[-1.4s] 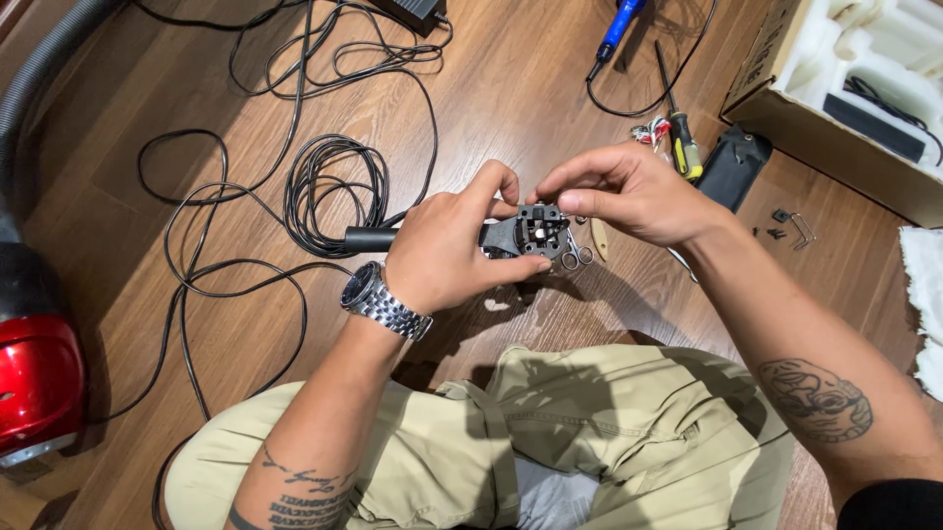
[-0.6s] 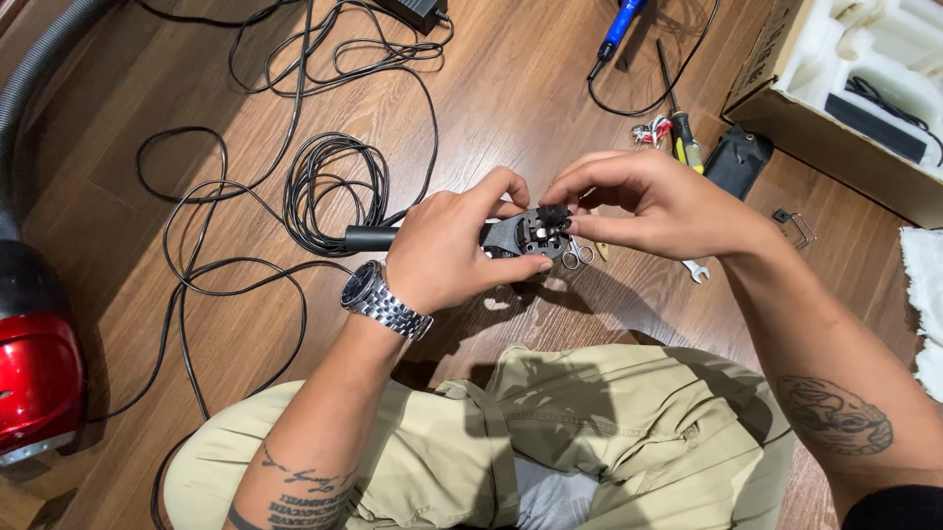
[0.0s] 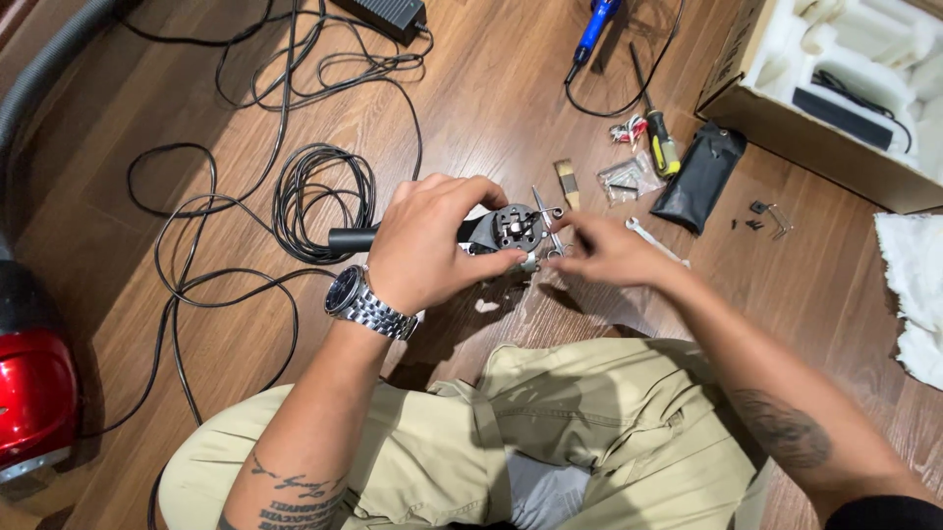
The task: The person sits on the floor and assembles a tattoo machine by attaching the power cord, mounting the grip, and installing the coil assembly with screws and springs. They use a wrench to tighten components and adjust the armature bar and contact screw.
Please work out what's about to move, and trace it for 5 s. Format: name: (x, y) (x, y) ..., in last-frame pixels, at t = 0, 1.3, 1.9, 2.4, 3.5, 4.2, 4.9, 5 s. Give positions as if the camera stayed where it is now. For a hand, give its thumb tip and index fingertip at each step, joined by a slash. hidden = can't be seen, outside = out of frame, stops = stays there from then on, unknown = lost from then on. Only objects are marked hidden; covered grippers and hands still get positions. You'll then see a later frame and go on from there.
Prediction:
tufting gun machine with black handle and blue grip: (494, 234) (442, 313) (445, 264) (477, 243) (481, 231) stops
small black metal bracket: hidden (469, 374) (499, 257) (508, 242) (507, 233) (521, 237) (501, 232) (501, 231)
left hand: (511, 259)/(498, 209) (445, 329)/(452, 269) (451, 295)/(451, 217) (482, 278)/(477, 203) (487, 266)/(482, 197) stops
right hand: (558, 266)/(554, 234) (462, 393)/(472, 392) (501, 284)/(489, 237) (521, 273)/(507, 217) (517, 258)/(511, 205) (533, 215)/(516, 210) (508, 263)/(495, 203) (508, 264)/(502, 201)

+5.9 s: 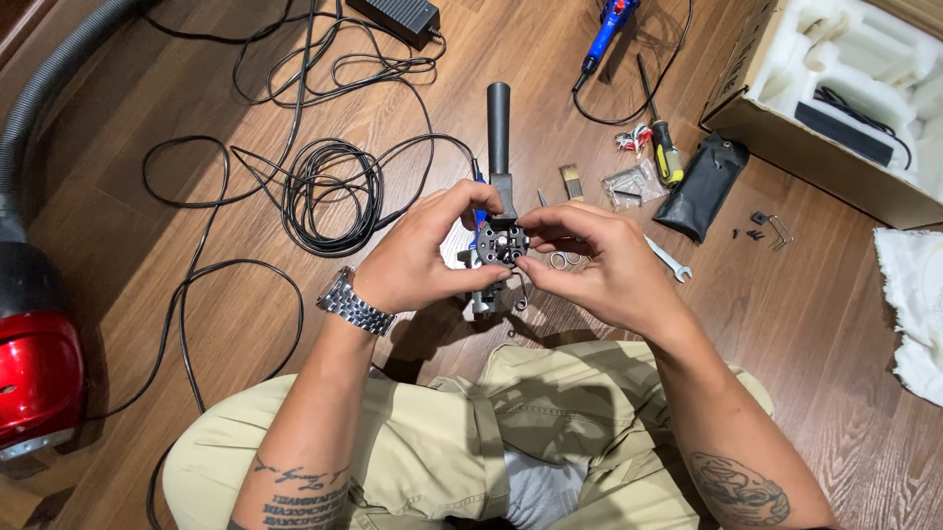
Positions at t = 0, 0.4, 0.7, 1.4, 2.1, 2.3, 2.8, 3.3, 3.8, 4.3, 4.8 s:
tufting gun machine with black handle and blue grip: (498, 240) (495, 240) (495, 241) (511, 233) (516, 227) (516, 229) (508, 236) (501, 237) stops
small black screw: (757, 236) (757, 236) (757, 236) (757, 236) (780, 223) (779, 189) (605, 224) (544, 217) (507, 222) (501, 223) (497, 224)
left hand: (501, 273)/(499, 205) (506, 272)/(511, 207) (512, 263)/(519, 217) (519, 263)/(532, 220) (523, 261)/(529, 212) (527, 258)/(528, 214) (524, 271)/(527, 215) (514, 271)/(519, 216) (512, 271)/(512, 212) stops
right hand: (529, 266)/(523, 224) (539, 274)/(534, 221) (575, 263)/(566, 231) (774, 237)/(770, 227) (775, 234)/(776, 234) (770, 202)/(764, 201) (597, 223)/(591, 223) (556, 229)/(547, 215) (540, 235)/(523, 217) (536, 230)/(518, 226) (533, 229)/(531, 234)

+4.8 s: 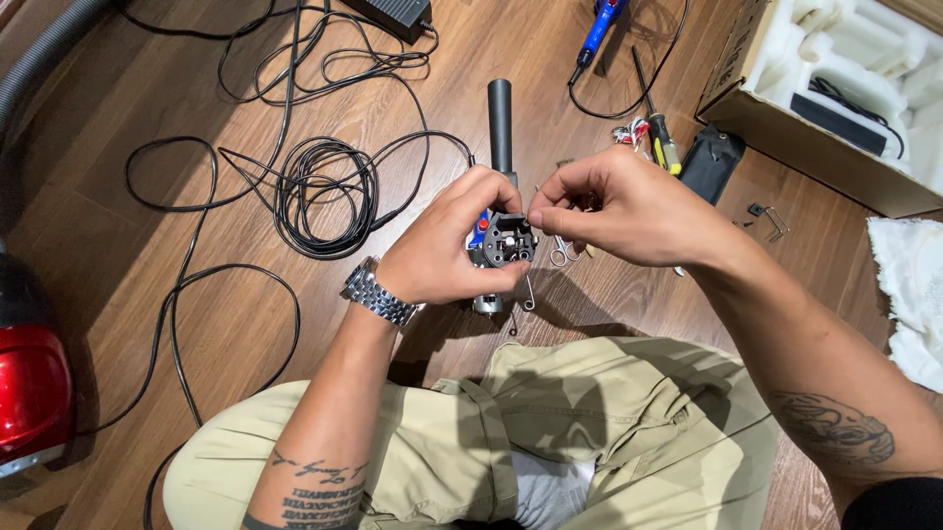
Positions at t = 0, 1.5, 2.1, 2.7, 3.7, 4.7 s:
right hand: (543, 226)/(540, 232) (551, 233)/(536, 226) (540, 233)/(530, 221) (533, 229)/(529, 218) (600, 249)/(599, 246) (648, 201)/(646, 195)

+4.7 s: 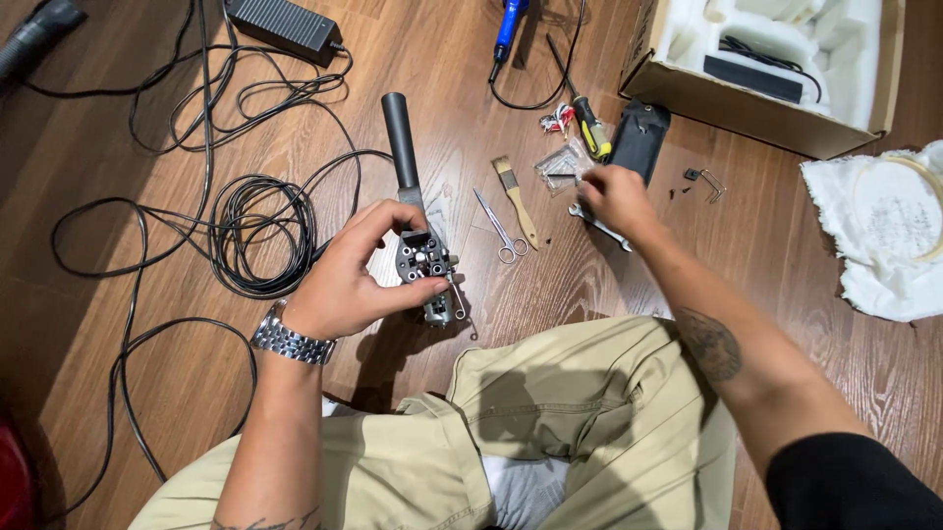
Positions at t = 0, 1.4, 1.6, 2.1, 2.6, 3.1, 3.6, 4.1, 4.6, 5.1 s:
tufting gun machine with black handle and blue grip: (421, 255) (407, 257) stops
small hex key: hidden (404, 247) (403, 248) (404, 257) (400, 251) (394, 248) (396, 249) (385, 250) (391, 256) (384, 246)
left hand: (443, 290)/(422, 233) (427, 285)/(413, 239) (424, 285)/(410, 239) stops
right hand: (586, 189)/(583, 182) (430, 237)/(405, 241) (426, 240)/(401, 244) (432, 251)/(431, 256) (411, 260)/(427, 247) (420, 243)/(394, 236) (441, 258)/(402, 243) (398, 250)/(390, 238) (409, 254)/(402, 243) (401, 244)/(388, 240)

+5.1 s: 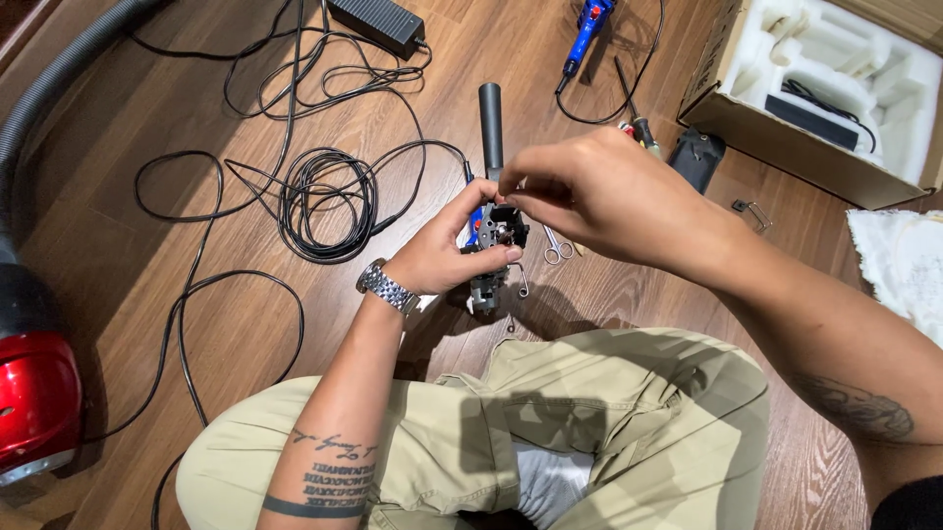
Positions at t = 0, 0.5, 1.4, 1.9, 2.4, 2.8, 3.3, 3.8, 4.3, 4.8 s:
left hand: (511, 258)/(510, 208) (511, 257)/(507, 209) (512, 254)/(507, 196) (511, 255)/(506, 196) (512, 252)/(503, 196) (512, 252)/(506, 201) (513, 253)/(508, 197) stops
right hand: (527, 204)/(516, 199) (541, 218)/(522, 197) (539, 206)/(528, 193) (533, 217)/(533, 201) (512, 201)/(514, 188) (543, 203)/(537, 189) (541, 212)/(530, 200) (545, 210)/(526, 194) (530, 212)/(531, 198) (529, 205)/(545, 213)

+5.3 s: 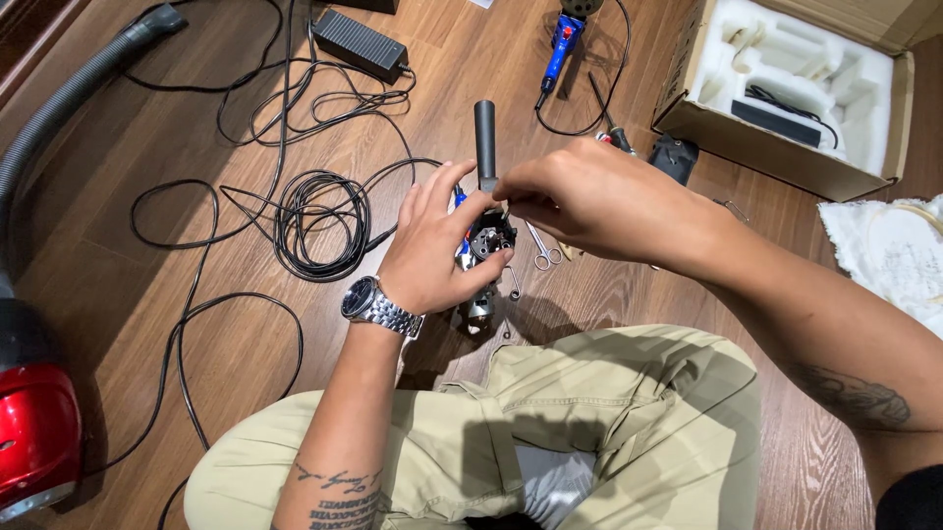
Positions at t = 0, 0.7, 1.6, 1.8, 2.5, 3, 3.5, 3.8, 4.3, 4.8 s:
left hand: (507, 255)/(498, 206) (505, 255)/(496, 207) (503, 255)/(494, 205) (505, 257)/(494, 207) (507, 259)/(493, 214) (509, 260)/(490, 220) stops
right hand: (526, 207)/(520, 215) (521, 208)/(516, 213) (523, 206)/(519, 202) (521, 206)/(520, 201) (526, 207)/(524, 201) (517, 210)/(524, 206) (513, 221)/(499, 195) (507, 222)/(499, 199) (510, 218)/(499, 191) (509, 210)/(503, 193)

